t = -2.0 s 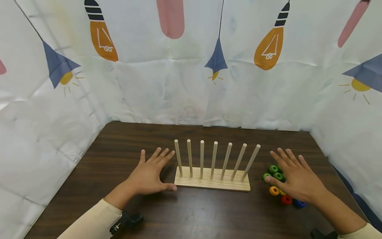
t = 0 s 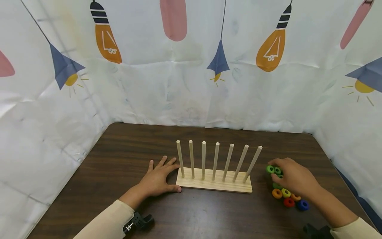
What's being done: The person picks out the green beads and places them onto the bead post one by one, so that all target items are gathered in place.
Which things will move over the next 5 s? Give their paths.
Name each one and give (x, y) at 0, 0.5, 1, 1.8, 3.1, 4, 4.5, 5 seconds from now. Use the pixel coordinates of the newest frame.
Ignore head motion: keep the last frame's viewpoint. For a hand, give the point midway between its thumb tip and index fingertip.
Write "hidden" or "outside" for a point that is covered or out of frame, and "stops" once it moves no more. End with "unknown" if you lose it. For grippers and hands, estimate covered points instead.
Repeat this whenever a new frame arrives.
green bead: (270, 169) (274, 158) (275, 149) (274, 140) (259, 137) (245, 139) (238, 139) (231, 139)
right hand: (265, 174) (270, 162) (271, 152) (270, 143) (254, 141) (240, 142) (233, 143) (225, 144)

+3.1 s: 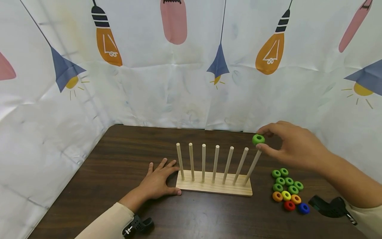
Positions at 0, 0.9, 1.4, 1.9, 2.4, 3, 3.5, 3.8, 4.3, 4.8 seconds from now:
green bead: (258, 139) (244, 141) (238, 141) (230, 142) (224, 142) (218, 142) (213, 141) (208, 141) (202, 142) (196, 142)
right hand: (254, 143) (240, 145) (233, 145) (225, 146) (218, 147) (212, 147) (207, 146) (202, 147) (196, 147) (190, 147)

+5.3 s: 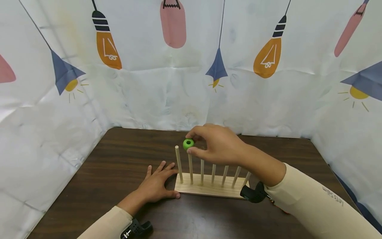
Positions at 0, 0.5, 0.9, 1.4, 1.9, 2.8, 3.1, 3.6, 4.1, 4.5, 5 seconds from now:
green bead: (188, 144) (182, 144) (177, 144) (179, 162) (182, 181) stops
right hand: (182, 148) (174, 148) (170, 149) (171, 149) (190, 145) (233, 141) (250, 141) (264, 154) (266, 170) (267, 179) (269, 182)

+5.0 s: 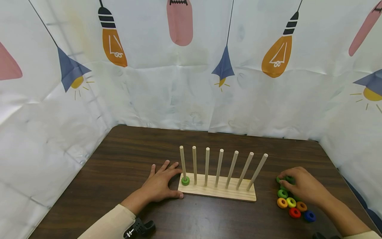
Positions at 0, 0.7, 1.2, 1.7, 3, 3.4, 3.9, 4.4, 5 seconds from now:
green bead: (279, 179) (276, 179) (274, 175) (277, 167) (283, 155) (282, 155) (275, 153) (269, 153) (260, 152)
right hand: (275, 185) (271, 183) (269, 179) (273, 171) (280, 159) (278, 159) (272, 157) (265, 156) (258, 156)

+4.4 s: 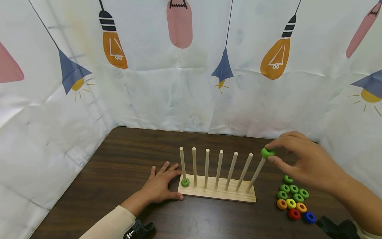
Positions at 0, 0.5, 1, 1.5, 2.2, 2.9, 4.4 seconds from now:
green bead: (267, 153) (260, 152) (253, 152) (246, 152) (239, 151) (231, 150) (213, 148)
right hand: (264, 157) (258, 157) (250, 157) (243, 155) (235, 155) (226, 154) (208, 152)

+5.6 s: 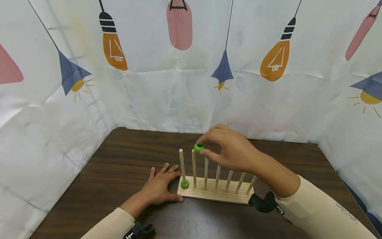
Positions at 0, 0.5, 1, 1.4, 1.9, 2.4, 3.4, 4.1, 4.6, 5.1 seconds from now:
green bead: (199, 148) (192, 148) (185, 148) (181, 148) (184, 181) stops
right hand: (193, 151) (186, 150) (179, 150) (175, 151) (182, 151) (217, 148) (269, 154) (279, 169) (281, 175) (282, 183)

